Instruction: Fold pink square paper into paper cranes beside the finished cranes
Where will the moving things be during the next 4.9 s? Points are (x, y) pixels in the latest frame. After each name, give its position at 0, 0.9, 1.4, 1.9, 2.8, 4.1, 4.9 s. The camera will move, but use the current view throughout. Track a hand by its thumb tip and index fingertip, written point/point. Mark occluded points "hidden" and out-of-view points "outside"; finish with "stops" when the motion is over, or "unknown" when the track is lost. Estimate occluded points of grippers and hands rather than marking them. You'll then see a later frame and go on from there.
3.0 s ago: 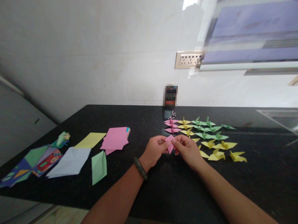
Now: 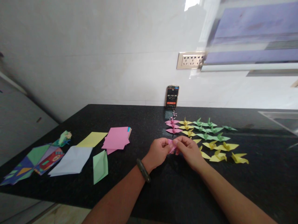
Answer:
left hand: (175, 143)/(174, 150) (175, 146)/(173, 152) (175, 143)/(173, 151) (175, 142)/(171, 151) (171, 137)/(176, 146) (171, 138)/(173, 141) (172, 142)/(172, 147)

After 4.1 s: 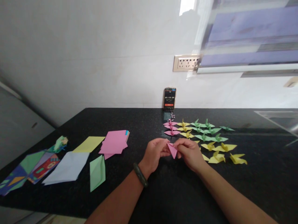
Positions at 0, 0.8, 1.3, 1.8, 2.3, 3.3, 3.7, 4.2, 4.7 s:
pink folded origami paper: (173, 150) (170, 151) (171, 147) (171, 144) (170, 146) (170, 145) (170, 144) (170, 144) (171, 141)
left hand: (170, 140)/(171, 143) (171, 144)/(171, 149) (170, 144)/(170, 150) (174, 143)/(173, 151) (173, 145)/(171, 156) (171, 144)/(169, 155) (172, 142)/(169, 154) (171, 142)/(169, 154) (171, 142)/(172, 143)
right hand: (175, 146)/(174, 146) (172, 147)/(173, 151) (173, 143)/(174, 149) (174, 142)/(176, 148) (173, 142)/(173, 147) (173, 142)/(173, 147) (172, 142)/(173, 149) (173, 142)/(171, 144) (171, 144)/(172, 139)

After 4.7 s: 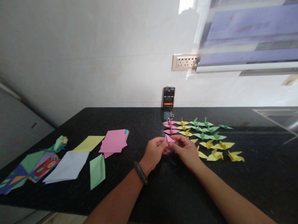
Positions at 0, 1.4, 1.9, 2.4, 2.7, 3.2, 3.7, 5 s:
left hand: (169, 141)/(171, 142) (163, 145)/(167, 135) (167, 143)/(165, 137) (165, 138)/(167, 139) (165, 136)/(169, 139) (167, 140)/(167, 138) stops
right hand: (169, 143)/(171, 138) (175, 139)/(173, 144) (171, 145)/(171, 139) (174, 140)/(176, 137) (170, 143)/(171, 141) (171, 142)/(172, 143) (169, 144)/(172, 141) (172, 141)/(167, 134)

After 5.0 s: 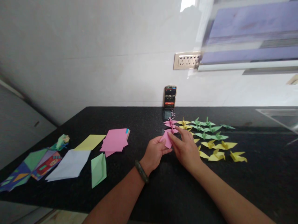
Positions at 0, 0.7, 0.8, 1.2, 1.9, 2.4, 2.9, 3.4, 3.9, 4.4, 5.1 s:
pink folded origami paper: (167, 139) (167, 141) (167, 142) (168, 140) (169, 143) (167, 140) (168, 141) (168, 141) (171, 135) (171, 138) (171, 144)
left hand: (168, 139)/(171, 138) (169, 140)/(171, 139) (170, 141)/(172, 139) (167, 138)/(170, 139) (174, 146)/(176, 139) (171, 142)/(172, 139) (172, 145)/(172, 137) (175, 146)/(174, 139) (166, 136)/(170, 137) (162, 134)/(169, 137) (170, 139)/(174, 138)
right hand: (174, 141)/(168, 134) (173, 140)/(168, 136) (174, 139)/(171, 137) (174, 139)/(168, 133) (175, 139)/(174, 140) (175, 141)/(173, 141) (175, 140)/(173, 139) (171, 145)/(167, 145) (173, 140)/(168, 139) (176, 141)/(166, 141) (173, 141)/(174, 140)

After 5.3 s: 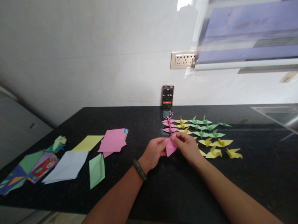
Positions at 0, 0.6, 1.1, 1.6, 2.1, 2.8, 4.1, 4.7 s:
pink folded origami paper: (170, 146) (172, 148) (166, 139) (166, 138) (163, 139) (168, 145) (166, 146) (164, 146)
left hand: (170, 140)/(174, 141) (172, 143)/(175, 141) (166, 136)/(168, 137) (165, 136)/(166, 139) (162, 134)/(163, 139) (169, 140)/(170, 142) (168, 140)/(168, 144) (163, 137)/(163, 143)
right hand: (172, 137)/(171, 136) (174, 135)/(172, 141) (165, 149)/(163, 141) (167, 148)/(164, 149) (170, 138)/(172, 137) (169, 139)/(170, 142) (170, 141)/(169, 138) (168, 143)/(165, 145)

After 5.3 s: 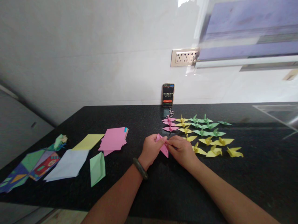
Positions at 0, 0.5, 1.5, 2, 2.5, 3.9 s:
left hand: (166, 136)/(164, 143) (163, 135)/(164, 142) (161, 132)/(165, 139) (162, 134)/(167, 137) (169, 138)/(168, 140) (168, 138)/(169, 142)
right hand: (167, 143)/(163, 145) (166, 144)/(162, 146) (166, 143)/(166, 143) (165, 143)/(166, 145) (166, 144)/(168, 146) (166, 144)/(169, 147)

